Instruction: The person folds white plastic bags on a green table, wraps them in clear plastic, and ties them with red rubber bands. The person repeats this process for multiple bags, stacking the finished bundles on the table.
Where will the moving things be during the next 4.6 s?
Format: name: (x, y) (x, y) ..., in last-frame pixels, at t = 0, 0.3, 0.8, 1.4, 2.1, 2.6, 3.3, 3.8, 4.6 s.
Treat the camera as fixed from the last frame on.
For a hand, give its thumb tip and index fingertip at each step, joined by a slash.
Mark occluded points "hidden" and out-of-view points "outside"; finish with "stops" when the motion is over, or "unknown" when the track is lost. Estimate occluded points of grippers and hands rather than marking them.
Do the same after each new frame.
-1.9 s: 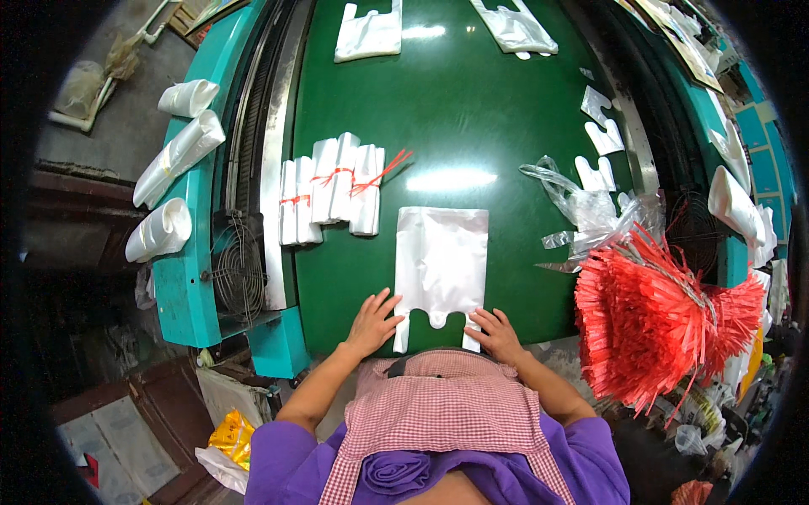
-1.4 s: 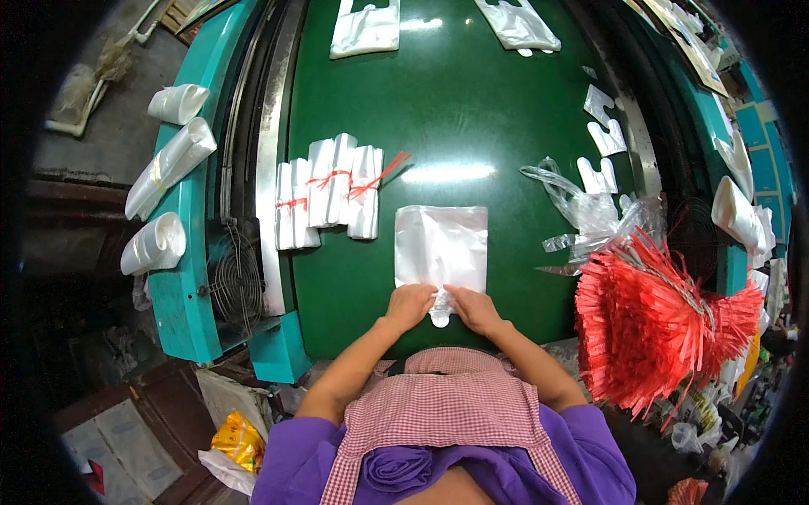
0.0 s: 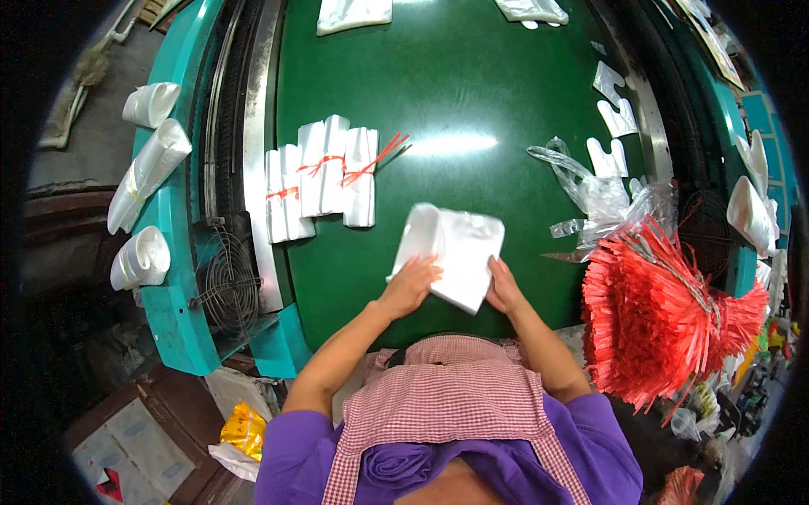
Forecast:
white plastic bag stack: (450, 255) (432, 275) (433, 270) (440, 274) (448, 280) (405, 279) (383, 235) (389, 238) (441, 265)
red plastic tie strip: hidden hidden hidden hidden (593, 249) (466, 212) (421, 238) (420, 259) (398, 217)
red plastic tie strip: hidden hidden hidden hidden hidden (510, 219) (573, 171) (580, 150) (580, 150)
left hand: (426, 288)/(439, 279) (425, 298)/(433, 288) (427, 285)/(434, 276) (413, 284)/(411, 271) (434, 291)/(431, 275) (399, 282)/(410, 275) (378, 240)/(388, 233) (386, 245)/(388, 238) (408, 245)/(409, 243)
right hand: (482, 261)/(468, 256) (464, 289)/(447, 270) (472, 284)/(457, 268) (453, 264)/(465, 258) (597, 249)/(588, 250) (423, 311)/(428, 310) (611, 190)/(605, 182) (441, 278)/(448, 280) (420, 276)/(417, 269)

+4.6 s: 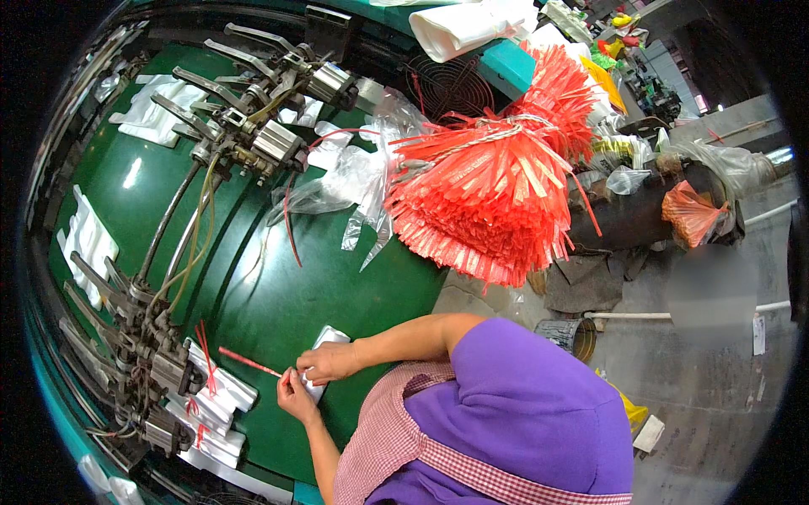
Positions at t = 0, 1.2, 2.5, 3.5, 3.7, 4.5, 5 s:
white plastic bag stack: (322, 357) (303, 368) (291, 331) (223, 341) (226, 335) (208, 353) (208, 354)
white plastic bag stack: (89, 246) (89, 246) (89, 246) (89, 246) (89, 246) (89, 246) (116, 249)
white plastic bag stack: hidden hidden hidden hidden (78, 251) (78, 251) (90, 231)
red plastic tie strip: (263, 367) (306, 379) (286, 350) (219, 365) (218, 359) (211, 369) (211, 368)
clear plastic scrap: hidden hidden (375, 390) (340, 416) stops
left hand: (292, 372)/(291, 369) (321, 382)/(293, 372) (356, 405)/(350, 407) (237, 389)/(225, 381) (246, 370)/(215, 373) (260, 369)/(243, 360) (265, 374)/(251, 365)
right hand: (318, 383)/(312, 382) (323, 359)/(312, 334) (310, 322)/(271, 304) (221, 345)/(205, 302) (225, 338)/(210, 298) (140, 282)/(108, 271) (127, 240)/(117, 242)

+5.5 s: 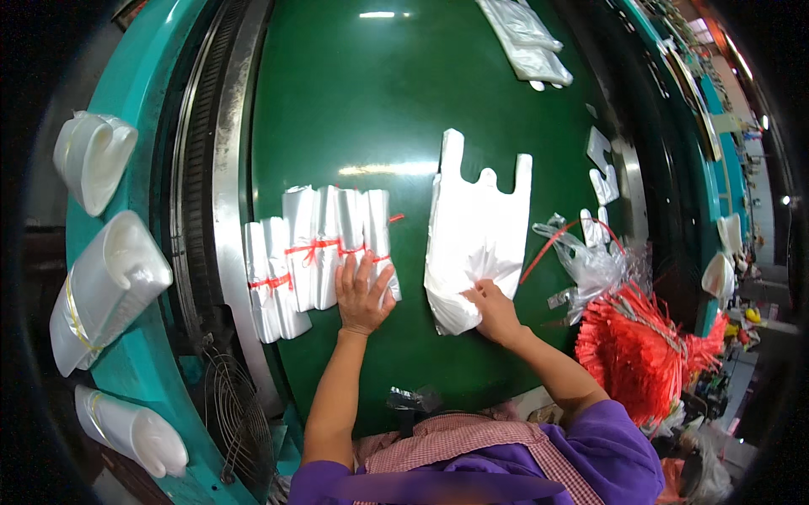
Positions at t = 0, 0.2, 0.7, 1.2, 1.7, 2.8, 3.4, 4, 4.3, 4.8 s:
white plastic bag stack: (468, 284) (466, 256) (477, 312) (522, 399) (460, 363) (457, 355) (458, 360) (456, 393) (461, 394) (467, 387)
white plastic bag stack: (480, 215) (483, 193) (488, 200) stops
left hand: (387, 290)/(389, 267) (384, 287)/(391, 264) (380, 280)/(391, 259) (462, 397)/(449, 370) (404, 409)/(394, 386) (449, 395)/(458, 389) (439, 379)/(449, 368) (436, 402)/(450, 397) (444, 398)/(451, 388) (437, 385)/(442, 371)
right hand: (477, 309)/(468, 288) (478, 277)/(473, 254) (482, 350)/(474, 334) (522, 411)/(525, 382) (493, 407)/(494, 386) (469, 346)/(474, 324) (466, 402)/(469, 387) (476, 388)/(462, 386) (489, 396)/(477, 383) (470, 373)/(473, 356)

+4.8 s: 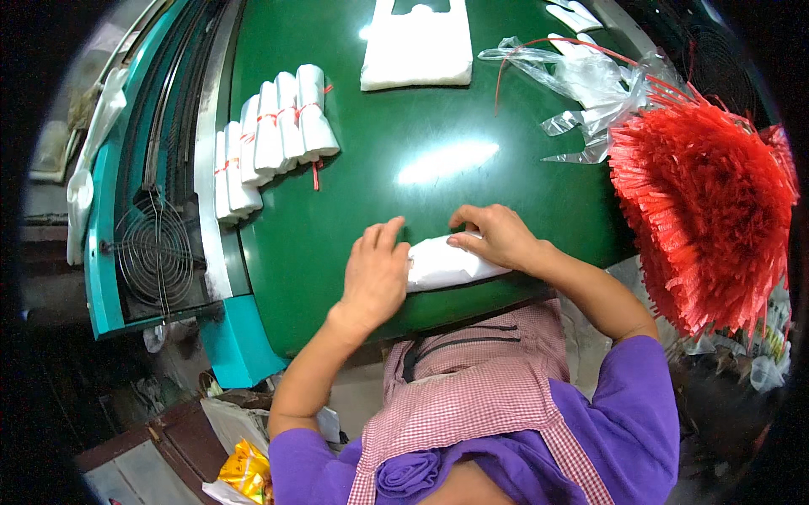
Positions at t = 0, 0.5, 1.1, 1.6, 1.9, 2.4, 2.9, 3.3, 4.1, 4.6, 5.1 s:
white plastic bag stack: (449, 261) (455, 320) (409, 266) (447, 272) (442, 271) (406, 285) (309, 89) (321, 82) stops
white plastic bag stack: (417, 48) (417, 48) (417, 48) (417, 48) (417, 48) (417, 48) (417, 48) (429, 38) (426, 221) (419, 218) (410, 209)
red plastic tie strip: (550, 39) (497, 45) (406, 243) (416, 250) (440, 273) (393, 269) (316, 85) (323, 73) stops
left hand: (406, 264)/(408, 241) (438, 324)/(445, 303) (386, 262)/(393, 248) (391, 247)/(392, 246) (403, 267)/(395, 270) (360, 222)/(358, 230) (357, 144)/(354, 122) (352, 126)/(347, 107) (373, 285)/(381, 269) (421, 276)/(416, 272) (442, 281)/(444, 262)
right hand: (454, 245)/(459, 223) (445, 102)/(448, 109) (433, 312)/(438, 307) (411, 287)/(411, 280) (403, 254)/(395, 255) (424, 302)/(405, 276) (376, 98)/(367, 64) (448, 75)/(436, 68) (487, 294)/(471, 248) (521, 272)/(509, 270) (468, 236)/(453, 224)

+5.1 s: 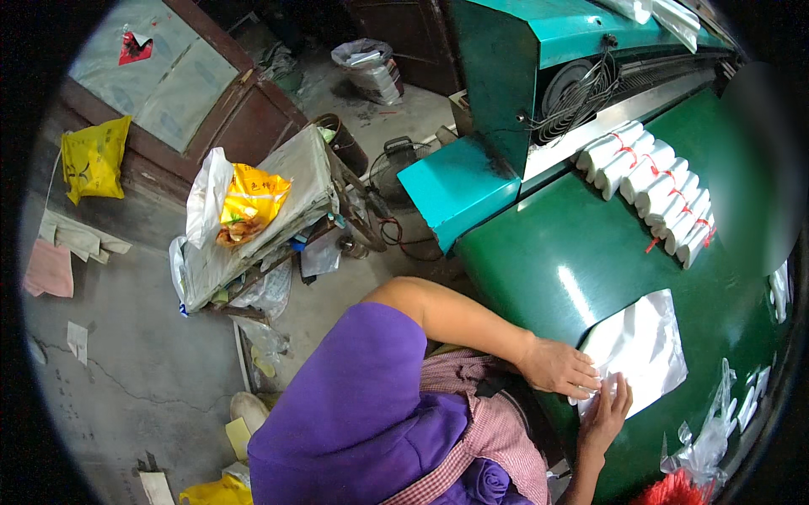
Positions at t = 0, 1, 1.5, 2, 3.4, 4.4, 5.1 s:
white plastic bag stack: (632, 353) (627, 359) (607, 378) (591, 386) (595, 366) (601, 339) (593, 383)
red plastic tie strip: hidden hidden hidden hidden (644, 411) (621, 317) (610, 318)
left hand: (574, 392)/(590, 389) (588, 363)/(603, 366) (593, 364)/(606, 368) (552, 364)/(570, 363) (585, 349)/(590, 345) (589, 323)/(598, 318) (587, 347)/(587, 348)
right hand: (602, 396)/(610, 381) (629, 413)/(627, 390) (595, 409)/(600, 384) (572, 414)/(587, 407) (605, 407)/(629, 394) (575, 393)/(575, 388) (562, 379)/(564, 378)

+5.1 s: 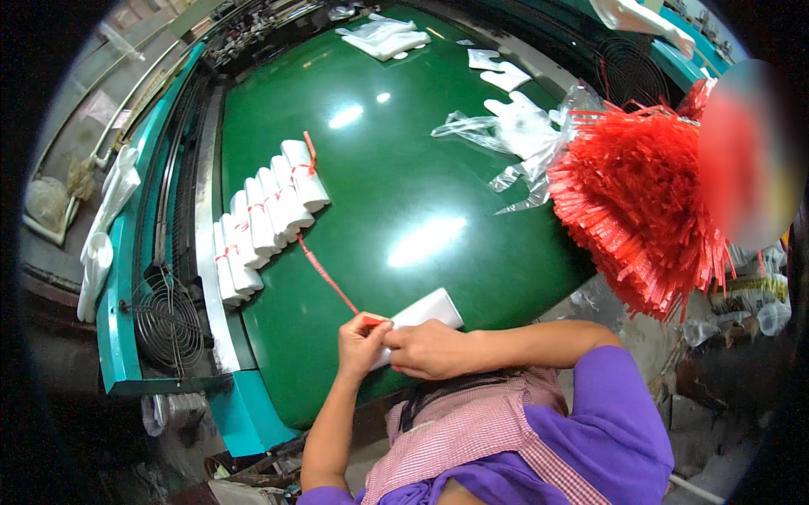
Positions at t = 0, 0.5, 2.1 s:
white plastic bag stack: (415, 324) (409, 335) (329, 152)
red plastic tie strip: (351, 307) (385, 333) (323, 151)
left hand: (387, 321)/(388, 321) (363, 320)/(357, 322) (383, 390)/(355, 366)
right hand: (402, 359)/(404, 355) (409, 357)/(407, 346) (404, 228)/(401, 194)

